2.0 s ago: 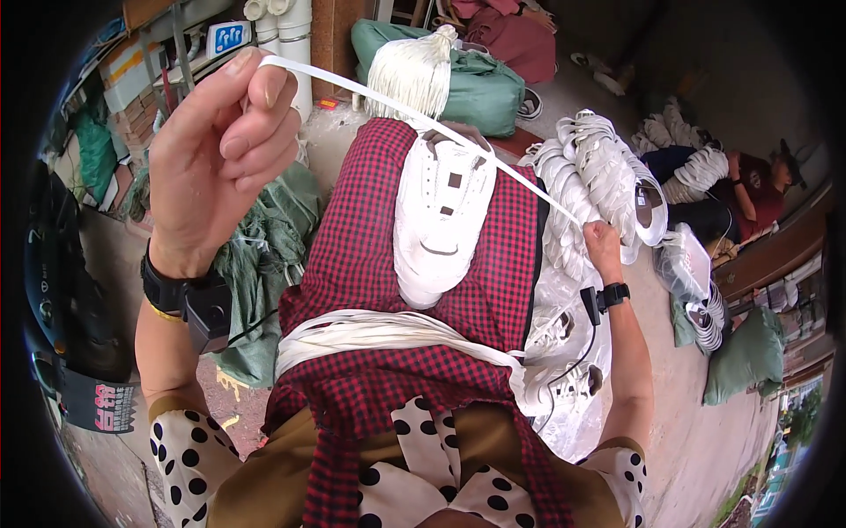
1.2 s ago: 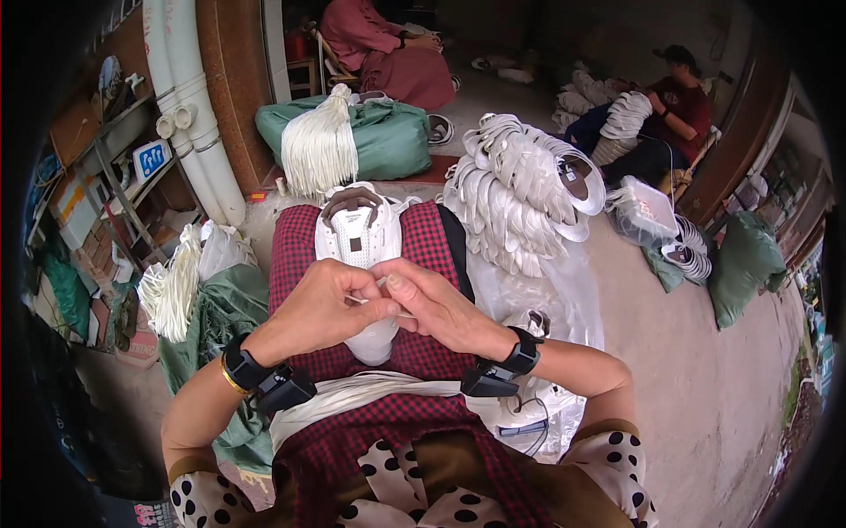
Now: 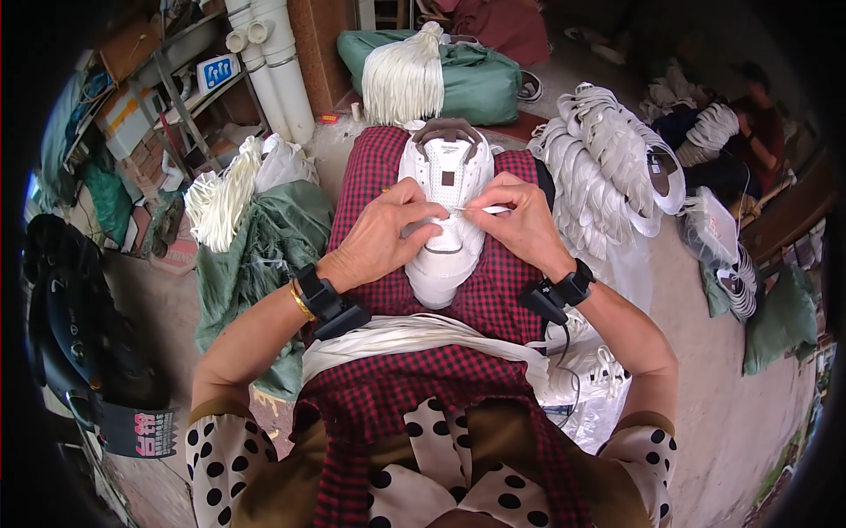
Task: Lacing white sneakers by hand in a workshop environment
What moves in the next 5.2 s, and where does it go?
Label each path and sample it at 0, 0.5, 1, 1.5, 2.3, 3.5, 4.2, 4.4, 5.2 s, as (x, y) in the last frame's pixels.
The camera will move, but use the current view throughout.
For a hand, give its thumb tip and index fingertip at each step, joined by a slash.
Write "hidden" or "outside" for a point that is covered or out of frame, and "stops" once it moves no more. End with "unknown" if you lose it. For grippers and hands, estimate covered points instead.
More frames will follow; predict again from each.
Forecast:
flat white shoelace: (473, 209) (477, 210) (476, 211) (470, 209) (441, 208) (409, 212) (443, 208) (446, 209) (441, 214)
left hand: (433, 233)/(445, 209) (433, 234)/(446, 205) (431, 235)/(444, 207) (428, 234)/(441, 207) (431, 219)/(435, 198) (174, 173)/(168, 163) (291, 204)/(298, 194) (183, 226)/(187, 212) (115, 257)/(112, 247)
right hand: (472, 214)/(472, 206) (473, 216)/(473, 212) (468, 216)/(469, 212) (462, 217)/(464, 211) (449, 216)/(452, 203) (476, 219)/(471, 197) (561, 232)/(560, 226) (663, 243)/(662, 237) (731, 268)/(733, 262)

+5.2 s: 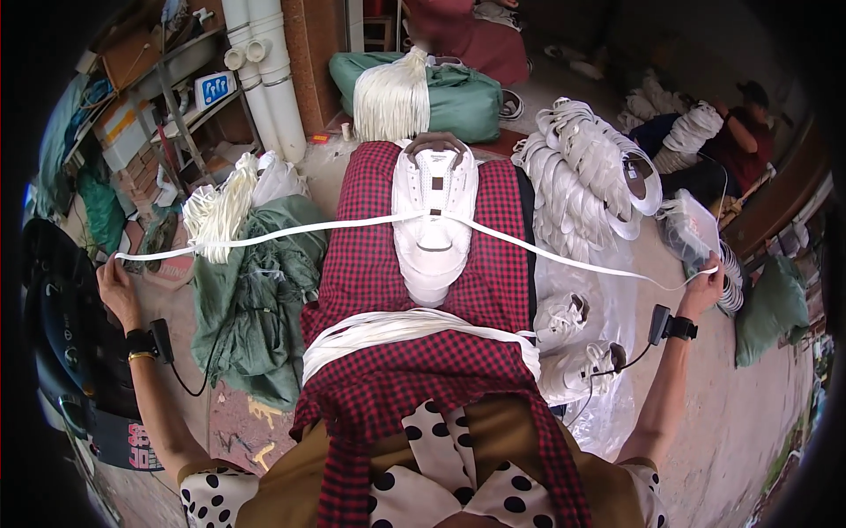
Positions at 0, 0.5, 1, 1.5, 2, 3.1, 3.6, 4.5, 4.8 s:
white sneaker upper: (434, 220) (434, 220) (434, 220) (434, 220) (434, 220) (437, 239) (438, 239) (426, 225) (433, 223)
flat white shoelace: (434, 214) (435, 217) (434, 219) (434, 219) (432, 216) (469, 221) (447, 213) (425, 223) (434, 206)
left hand: (116, 261)/(113, 251) (384, 184)/(389, 174) (410, 212)/(413, 206) (409, 215)/(412, 208) (403, 212)/(405, 205) (417, 217)/(426, 208) (422, 208)/(428, 202) (418, 209)/(411, 206) (439, 161)/(435, 176)
right hand: (710, 258)/(712, 253) (457, 211)/(458, 208) (459, 223)/(470, 214) (452, 221)/(466, 215) (449, 217)/(459, 214) (485, 223)/(469, 205) (468, 229)/(466, 209) (440, 198)/(450, 200) (449, 158)/(449, 173)

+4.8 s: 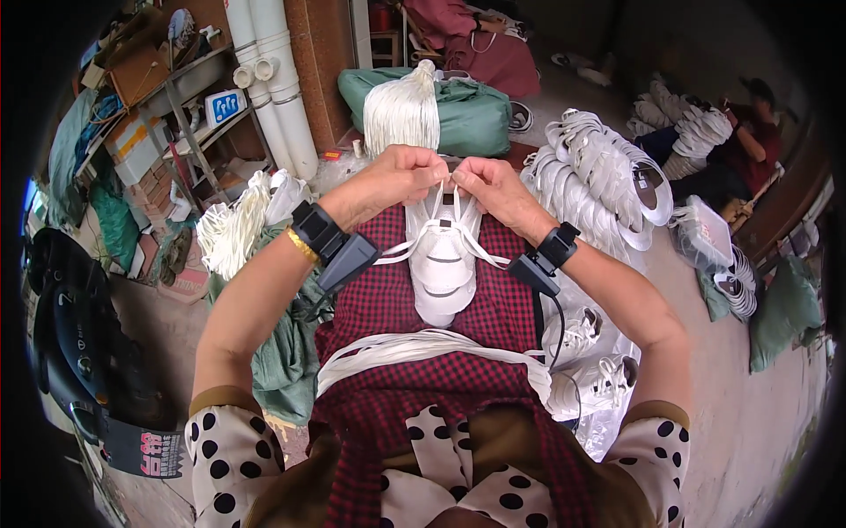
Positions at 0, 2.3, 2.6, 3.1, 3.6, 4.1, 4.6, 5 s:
flat white shoelace: (443, 226) (446, 204) (430, 210) (438, 214) (445, 208) (451, 168) (436, 168) (453, 173)
right hand: (456, 176)/(456, 191) (445, 125)/(443, 145) (451, 139)/(452, 153) (452, 145)/(456, 155) (427, 114)/(430, 123) (433, 54)/(435, 74) (402, 35)/(403, 83) (528, 7)/(519, 56)

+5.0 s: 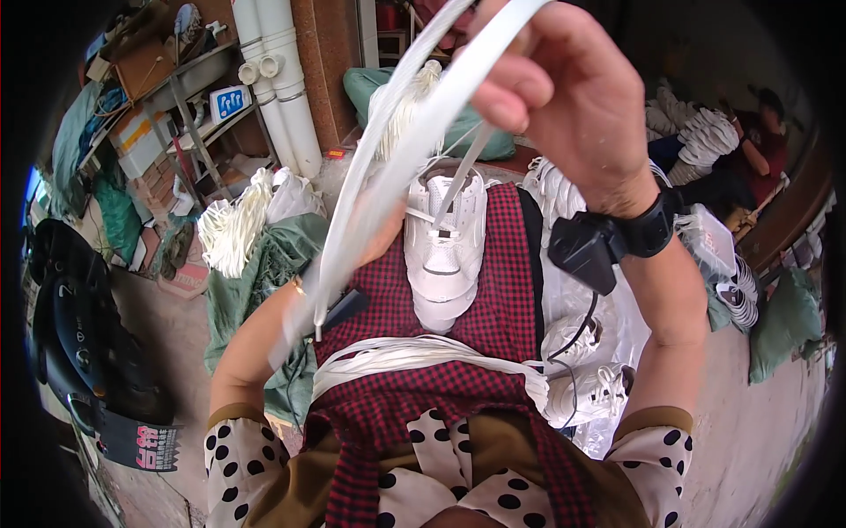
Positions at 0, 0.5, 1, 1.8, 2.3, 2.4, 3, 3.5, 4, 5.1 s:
flat white shoelace: (456, 178) (450, 223) (446, 228) (439, 231) (442, 231) (439, 230) (440, 228) (444, 229) (444, 231) (441, 236)
left hand: (401, 203)/(402, 214) (263, 226)/(268, 226) (414, 236)/(416, 225) (133, 219)/(133, 207) (161, 206)/(159, 193) (223, 185)/(226, 172) (410, 219)/(418, 212) (420, 224)/(423, 218) (412, 215)/(427, 214) (433, 207)/(429, 219)
right hand: (538, 8)/(528, 60) (601, 218)/(595, 225) (481, 229)/(479, 216) (726, 252)/(726, 248) (658, 226)/(657, 213) (580, 216)/(578, 207) (474, 226)/(471, 221) (471, 229)/(461, 215) (477, 218)/(462, 204) (445, 176)/(439, 193)

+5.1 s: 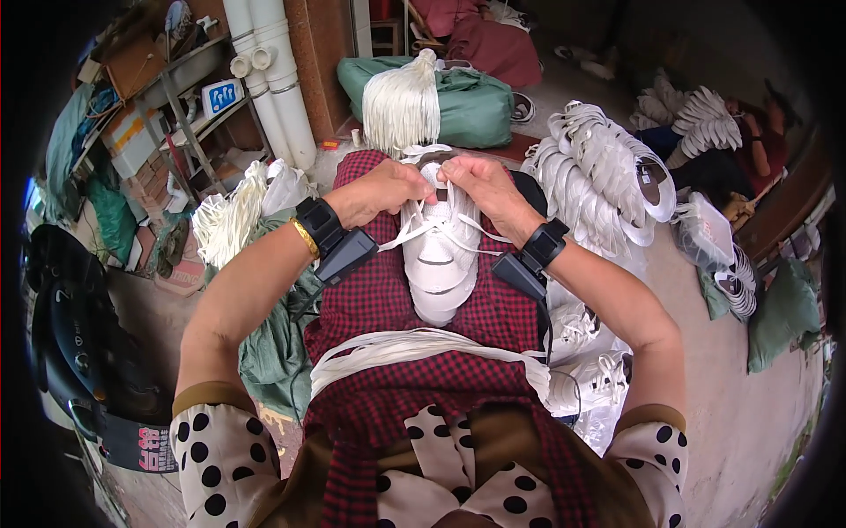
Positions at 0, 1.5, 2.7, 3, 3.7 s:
flat white shoelace: (439, 224) (433, 209) (447, 208) (443, 210) (445, 199)
left hand: (430, 196)/(427, 208) (369, 140)/(382, 143) (419, 210)/(413, 203) (406, 205)/(402, 197) (383, 200)/(387, 170)
right hand: (442, 164)/(436, 181) (480, 165)/(472, 185) (487, 195)/(489, 197) (476, 201)/(481, 201) (506, 200)/(512, 203)

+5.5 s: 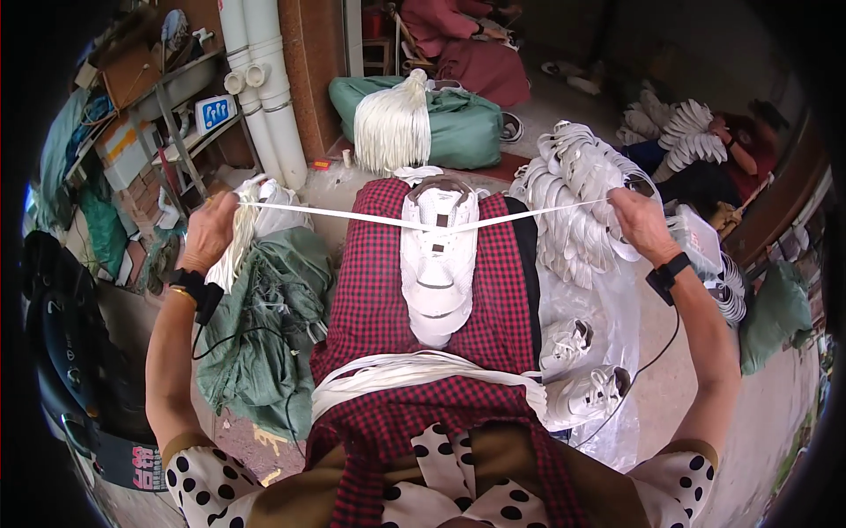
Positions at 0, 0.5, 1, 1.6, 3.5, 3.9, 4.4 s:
left hand: (232, 209)/(232, 204) (119, 222)/(117, 202) (350, 193)/(357, 182) (405, 225)/(409, 219) (403, 224)/(409, 215) (418, 226)/(419, 217) (427, 211)/(435, 211)
right hand: (617, 209)/(612, 197) (741, 210)/(740, 199) (487, 219)/(482, 218) (471, 230)/(468, 223) (450, 220)/(432, 200) (459, 208)/(455, 183) (465, 217)/(447, 193)

